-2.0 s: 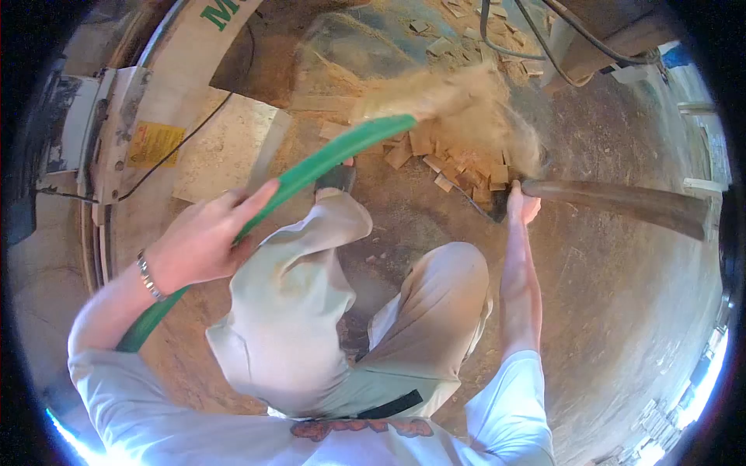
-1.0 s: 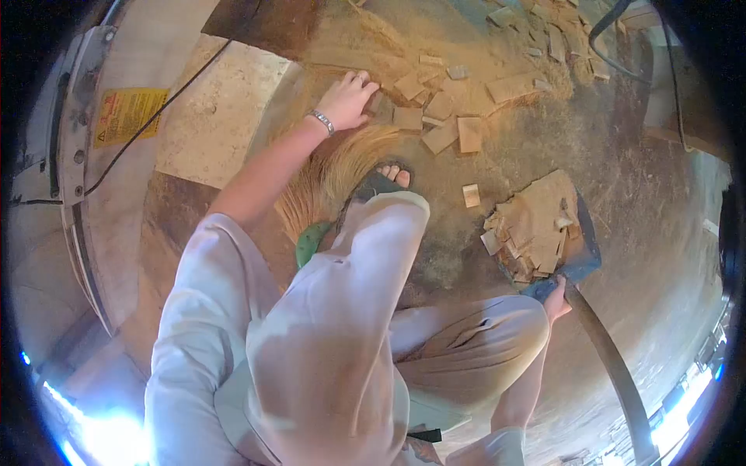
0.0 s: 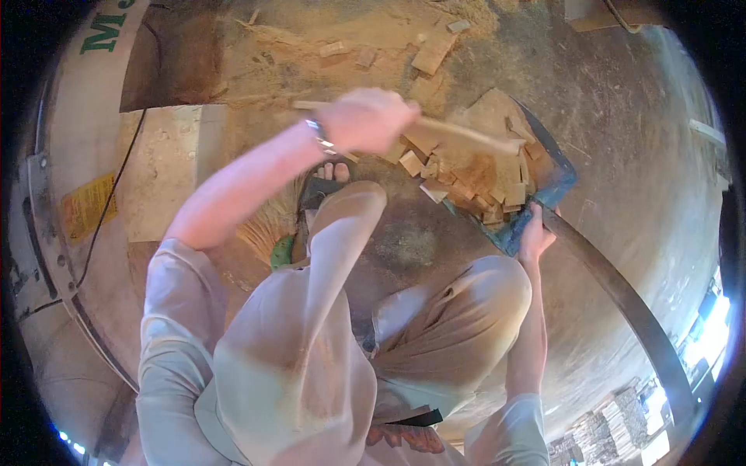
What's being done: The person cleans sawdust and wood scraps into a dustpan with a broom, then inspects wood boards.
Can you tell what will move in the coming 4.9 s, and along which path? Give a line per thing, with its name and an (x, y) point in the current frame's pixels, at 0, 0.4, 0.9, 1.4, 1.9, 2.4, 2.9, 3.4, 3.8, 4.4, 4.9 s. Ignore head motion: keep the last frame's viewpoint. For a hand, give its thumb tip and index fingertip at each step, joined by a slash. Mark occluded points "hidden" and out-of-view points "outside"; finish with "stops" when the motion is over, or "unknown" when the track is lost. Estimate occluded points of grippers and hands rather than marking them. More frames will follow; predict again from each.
long thin wood strip: (420, 122) (467, 175) stops
handful of small wood scraps: hidden (346, 126) (346, 126) (396, 110) (516, 146) (527, 152) (527, 152) (527, 152) (527, 152) (527, 152) hidden
short wood offcut: hidden hidden (434, 91) (434, 91) (434, 91) (434, 91) (434, 91) (434, 91) (434, 91) (398, 71) (533, 157)
left hand: (385, 135)/(398, 122) (467, 186)/(463, 175) (359, 156)/(354, 95) (376, 116)/(395, 98) (487, 152)/(506, 107) (369, 132)/(379, 85) (375, 111)/(393, 95) (401, 154)/(458, 120) (392, 160)/(415, 145) (396, 99)/(387, 64) (508, 178)/(521, 138)

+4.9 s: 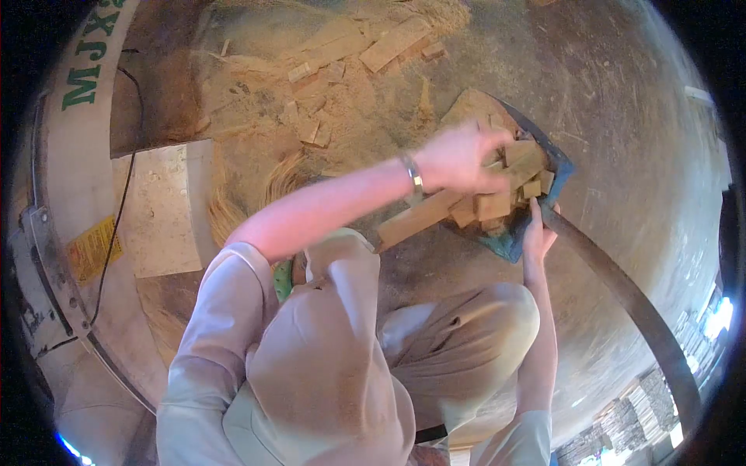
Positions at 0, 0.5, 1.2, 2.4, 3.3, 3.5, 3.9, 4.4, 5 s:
green-handled straw broom: (282, 275) (282, 275) (287, 282) (164, 156) (190, 101) (172, 118) hidden hidden (147, 130)
rectangular wood block: (395, 44) (497, 100) hidden hidden hidden hidden hidden hidden hidden
short wood offcut: (521, 160) (516, 199) stops
left hand: (495, 186)/(506, 140) (482, 140)/(488, 110) (283, 308)/(267, 295) (194, 279)/(176, 260) (205, 157)/(199, 109) (184, 198)/(172, 139) outside outside (122, 294)/(113, 229)

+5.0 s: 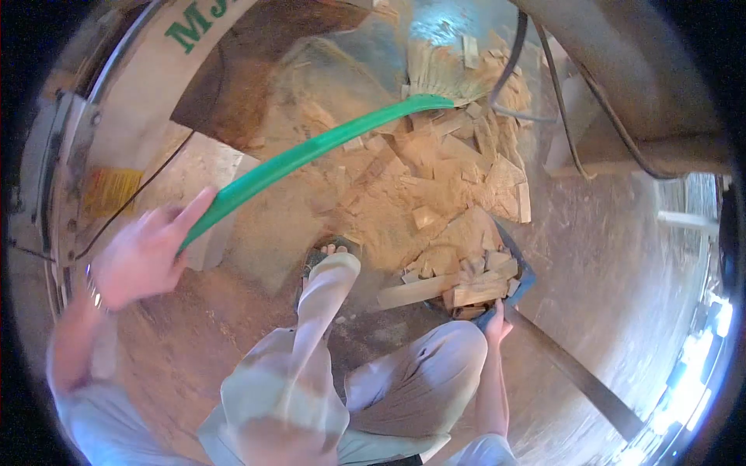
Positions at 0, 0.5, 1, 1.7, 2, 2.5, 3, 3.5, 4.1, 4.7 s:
green-handled straw broom: (315, 146) (410, 43) (400, 159) (386, 45) (370, 120) (516, 222) (472, 269) (270, 179) (312, 152) (312, 152)
blue dustpan with wooden handle: (504, 297) (504, 299) (499, 317) (501, 321) (503, 323) (503, 326) (502, 325) (513, 321) (519, 306) (512, 315)
left hand: (171, 254)/(203, 192) (368, 80)/(379, 55) (282, 216)/(329, 163) (307, 99)/(337, 61) (241, 210)/(288, 134) (396, 361)/(478, 303) (349, 385)/(430, 315) (126, 377)/(143, 343) (366, 205)/(353, 176) (435, 261)/(435, 233)
right hand: (500, 299)/(506, 298) (500, 300)/(507, 298) (495, 320)/(501, 317) (495, 328)/(500, 326) (498, 328)/(502, 327) (500, 330)/(506, 331) (498, 331)/(502, 332) (512, 326)/(520, 325) (515, 310)/(525, 308) (509, 315)/(516, 314)

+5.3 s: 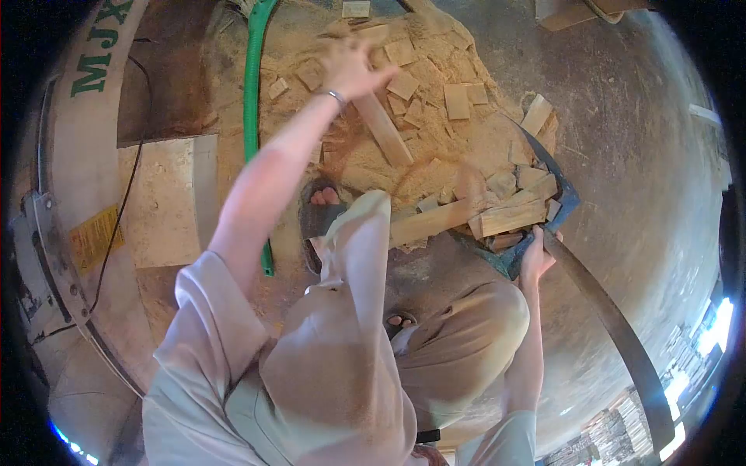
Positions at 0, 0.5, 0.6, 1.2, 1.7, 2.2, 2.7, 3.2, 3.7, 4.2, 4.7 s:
green-handled straw broom: (251, 99) (251, 99) (251, 99) (251, 99) (251, 99) (251, 99) (251, 99) (213, 94) (214, 201) (151, 380) outside
blue dustpan with wooden handle: (543, 224) (542, 227) (541, 225) (544, 227) (541, 225) (543, 227) (553, 237) (558, 252) (594, 292) (591, 356) hidden
flat wood plank offcut: (382, 128) (382, 128) (382, 128) (370, 152) (362, 170) (368, 146) (490, 158) stops
left hand: (395, 73)/(373, 39) (440, 145)/(428, 107) (468, 183)/(464, 153) (349, 149)/(357, 130) (339, 187)/(358, 152) (362, 173)/(374, 139) (324, 144)/(288, 109) (195, 210)/(179, 171) (106, 435)/(85, 370) unknown
right hand: (538, 226)/(546, 226) (538, 226)/(547, 226) (537, 227)/(545, 226) (537, 231)/(545, 231) (538, 226)/(545, 225) (537, 227)/(545, 225) (539, 295)/(551, 272) (608, 336)/(636, 319) (603, 364)/(601, 360) (519, 417)/(520, 425) outside

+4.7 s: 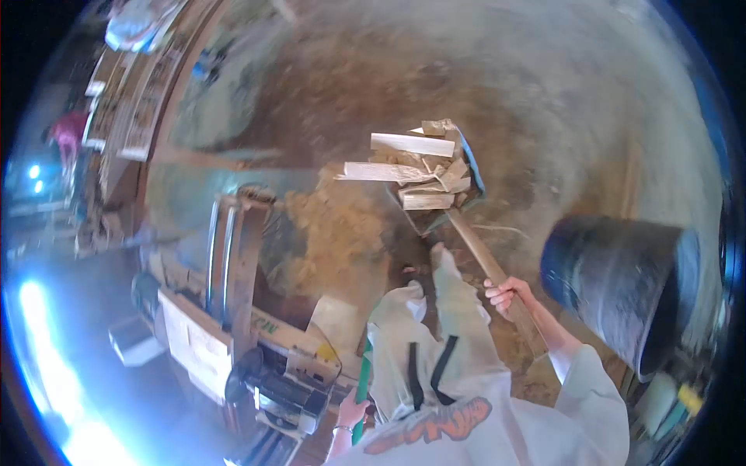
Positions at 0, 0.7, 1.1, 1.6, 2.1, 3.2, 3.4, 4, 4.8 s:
green-handled straw broom: (365, 367) (468, 292) (544, 266) (508, 256) (361, 268) (325, 281) (297, 317) (325, 318) (322, 291)
blue dustpan with wooden handle: (449, 204) (700, 366) (652, 344) (678, 354) (675, 163) (439, 142) (444, 145) (414, 194) (398, 235)
left hand: (368, 402)/(362, 392) (442, 327)/(442, 321) (520, 303)/(517, 292) (497, 286)/(495, 276) (388, 278)/(388, 278) (386, 282)/(367, 291) (333, 318)/(323, 324) (370, 335)/(359, 332) (359, 314)/(350, 307)
right hand: (505, 285)/(488, 281) (647, 430)/(652, 411) (581, 388)/(590, 391) (640, 361)/(632, 366) (651, 215)/(652, 217) (487, 122)/(486, 112) (492, 135)/(495, 127) (449, 198)/(458, 193) (426, 237)/(429, 235)

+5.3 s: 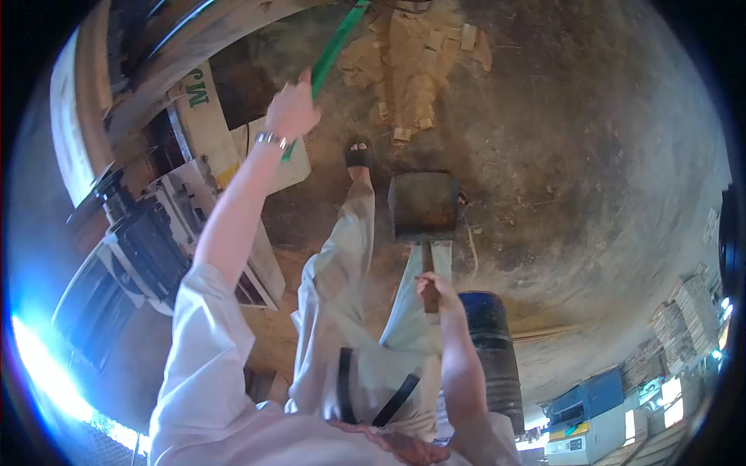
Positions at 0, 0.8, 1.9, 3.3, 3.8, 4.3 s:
green-handled straw broom: (330, 52) (344, 68) (297, 91) (299, 163) (290, 205) (296, 142)
blue dustpan with wooden handle: (424, 216) (425, 80) (426, 113) (388, 117) (406, 133) (434, 162)
left hand: (310, 105)/(303, 73) (299, 102)/(322, 72) (267, 132)/(274, 101) (277, 213)/(281, 180) (257, 266)/(258, 228) (307, 202)/(297, 177)
right hand: (423, 271)/(423, 277) (437, 96)/(435, 101) (436, 131)/(433, 135) (390, 140)/(394, 141) (437, 177)/(442, 183) (448, 222)/(449, 228)

